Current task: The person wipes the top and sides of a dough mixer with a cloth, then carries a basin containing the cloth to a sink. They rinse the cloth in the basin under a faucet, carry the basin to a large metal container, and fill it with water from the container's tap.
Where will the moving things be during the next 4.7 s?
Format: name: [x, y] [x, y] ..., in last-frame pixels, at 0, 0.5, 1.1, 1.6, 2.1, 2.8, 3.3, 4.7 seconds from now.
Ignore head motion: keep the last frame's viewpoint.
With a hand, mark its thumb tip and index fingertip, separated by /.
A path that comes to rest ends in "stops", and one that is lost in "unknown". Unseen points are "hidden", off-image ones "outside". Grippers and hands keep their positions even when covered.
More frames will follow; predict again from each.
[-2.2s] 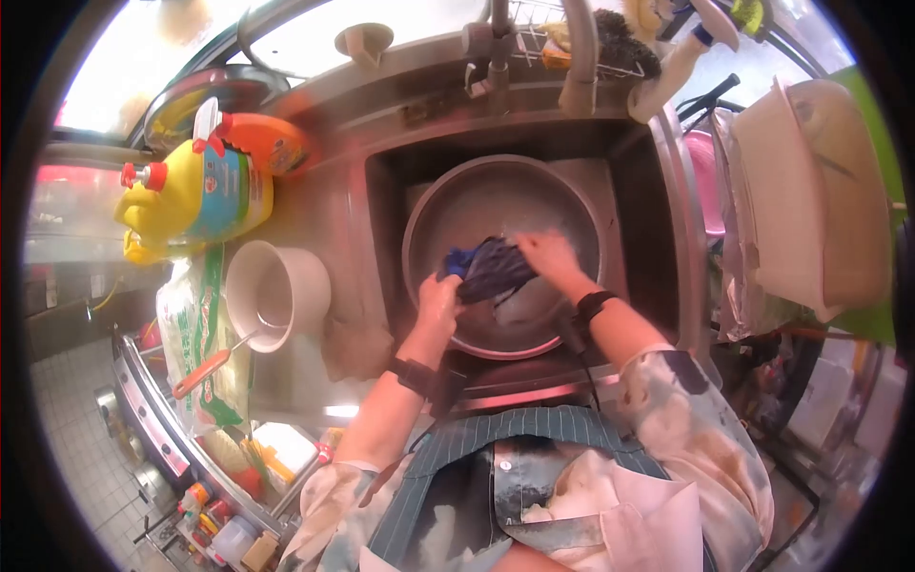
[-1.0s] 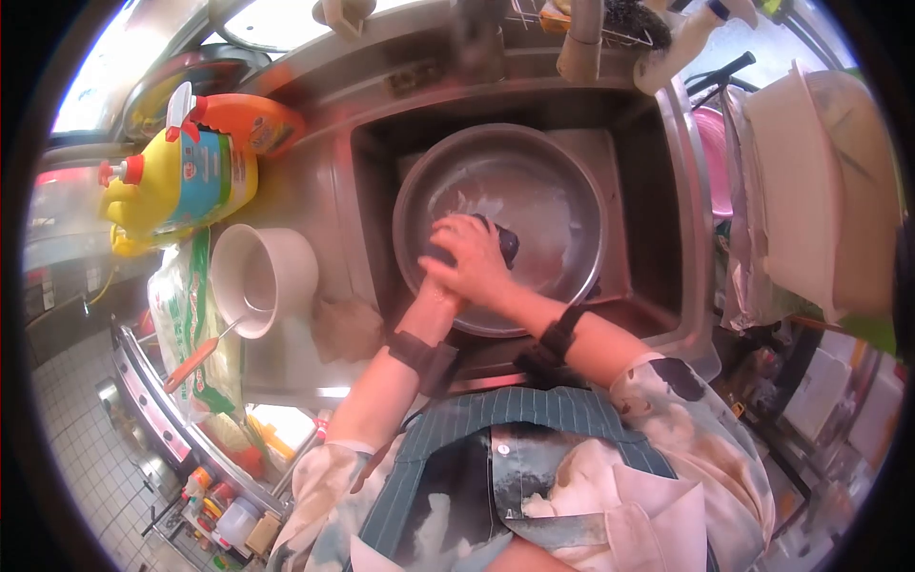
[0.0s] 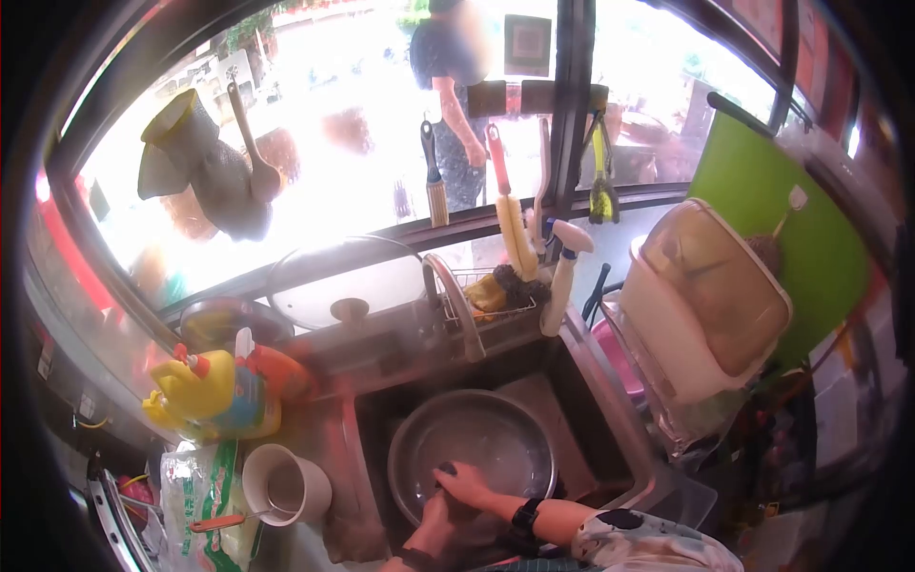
dark grey cloth: [448, 475] [450, 508] [430, 530] [449, 546] [445, 558] outside outside hidden
stainless steel basin: [473, 460] [470, 464] [490, 462] [529, 446] [568, 469] [596, 527] outside hidden
left hand: [457, 489]/[456, 482] [434, 497]/[445, 491] [397, 536]/[419, 539] [427, 527]/[439, 517] [428, 550]/[451, 531] outside/[525, 550] outside unknown
right hand: [435, 471]/[442, 468] [513, 441]/[530, 421] [541, 434]/[541, 411] [563, 465]/[545, 455] [649, 528]/[662, 510] outside outside unknown

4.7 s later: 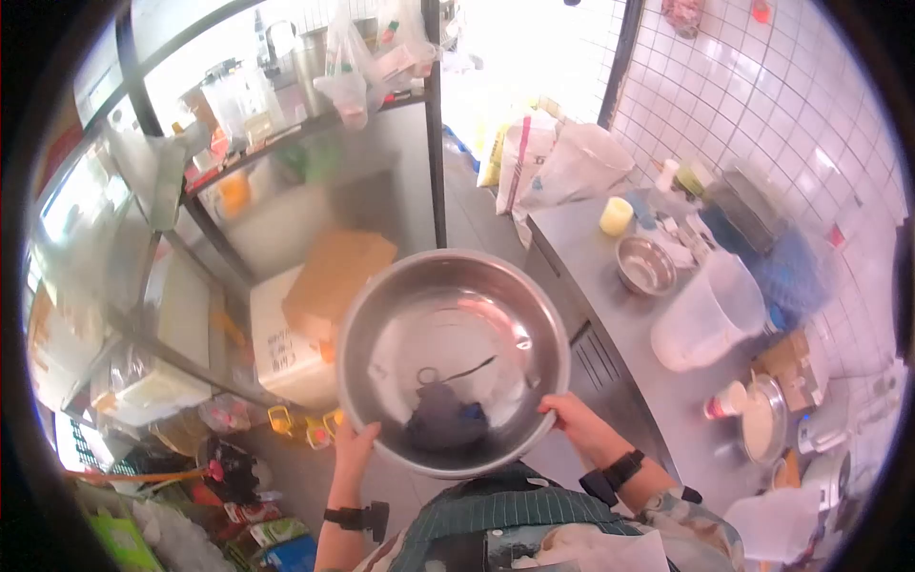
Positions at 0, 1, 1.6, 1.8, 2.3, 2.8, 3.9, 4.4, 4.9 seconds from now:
dark grey cloth: [445, 419] [493, 160] [467, 126] [460, 126] [439, 108] [427, 103] [444, 111] stops
stainless steel basin: [453, 362] [517, 141] [471, 110] [454, 113] [425, 102] [411, 100] [420, 113] stops
large lidded metal container with tap: hidden [352, 71] [352, 71] [352, 71] [352, 71] [352, 71] [352, 71] [320, 99] [319, 93]
left hand: [370, 426]/[362, 409] [442, 144]/[442, 153] [424, 202]/[420, 210] [449, 189]/[447, 198] [425, 109]/[428, 119] [427, 107]/[424, 114] [455, 112]/[451, 120] stops
right hand: [542, 404]/[536, 404] [549, 172]/[551, 172] [511, 114]/[510, 117] [495, 108]/[494, 111] [458, 91]/[458, 93] [394, 77]/[388, 78] [364, 38]/[361, 30] [320, 49]/[314, 46] [324, 49]/[320, 46]

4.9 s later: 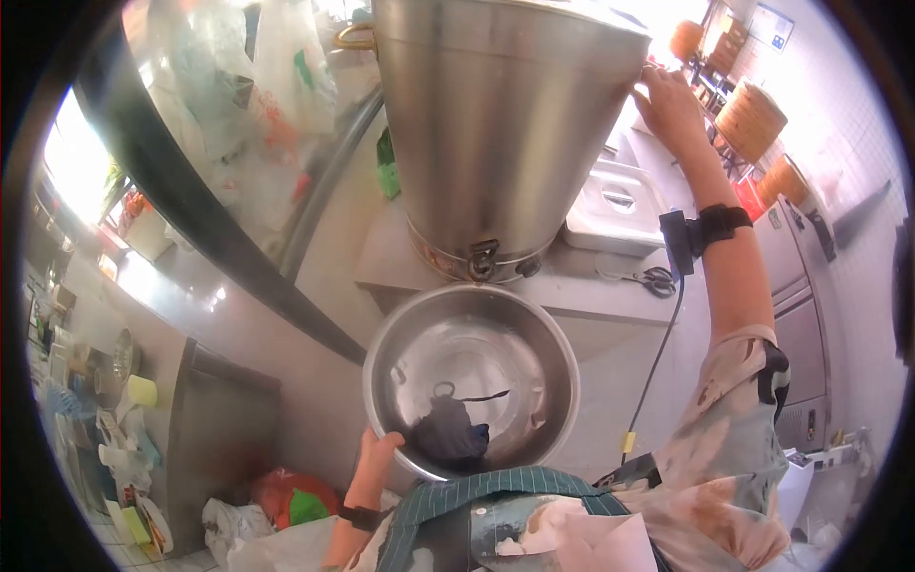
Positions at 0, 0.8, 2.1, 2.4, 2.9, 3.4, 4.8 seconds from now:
dark grey cloth: [448, 432] [453, 427] [453, 434] [454, 433] [461, 437] [467, 432] [454, 441]
large lidded metal container with tap: [500, 129] [481, 150] [490, 112] [493, 98] [486, 86] [507, 210] [489, 96]
left hand: [399, 437]/[399, 422] [397, 437]/[395, 417] [399, 442]/[394, 425] [397, 450]/[395, 434] [405, 453]/[404, 443] [411, 443]/[409, 433] [415, 444]/[404, 424]
right hand: [638, 92]/[643, 76] [507, 58]/[523, 17] [540, 15]/[547, 17] [545, 16]/[554, 22] [562, 120]/[609, 103] [586, 166]/[621, 143] [635, 242]/[664, 195]

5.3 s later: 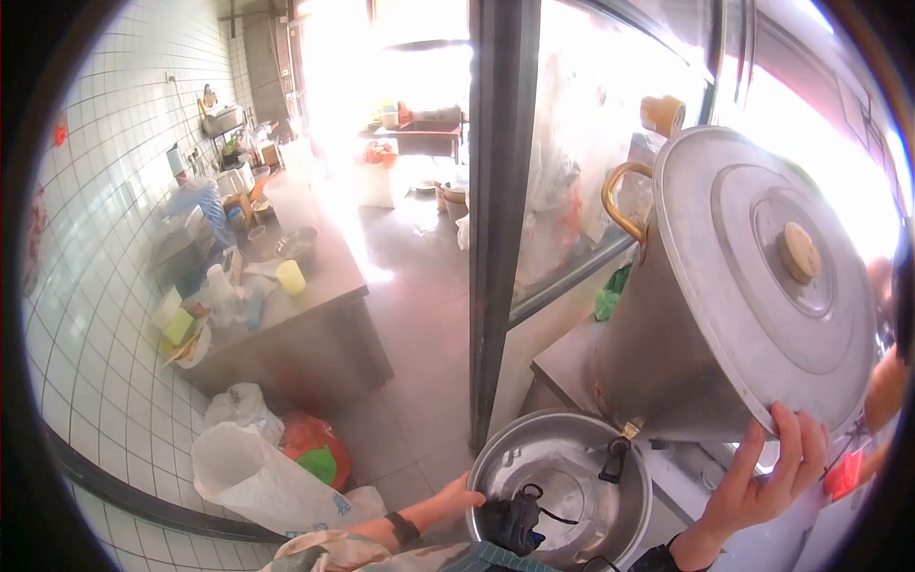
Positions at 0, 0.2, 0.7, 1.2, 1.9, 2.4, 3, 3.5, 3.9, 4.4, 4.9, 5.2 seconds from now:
large lidded metal container with tap: [729, 293] [730, 293] [732, 293] [733, 294] [732, 296] [731, 298] [733, 298] [736, 301] [744, 302] stops
right hand: [768, 426]/[781, 413] [769, 432]/[781, 417] [765, 444]/[781, 428] [762, 446]/[779, 432] [759, 451]/[777, 435] [760, 453]/[776, 438] [759, 455]/[777, 440] [757, 460]/[773, 447] [753, 468]/[771, 452] stops

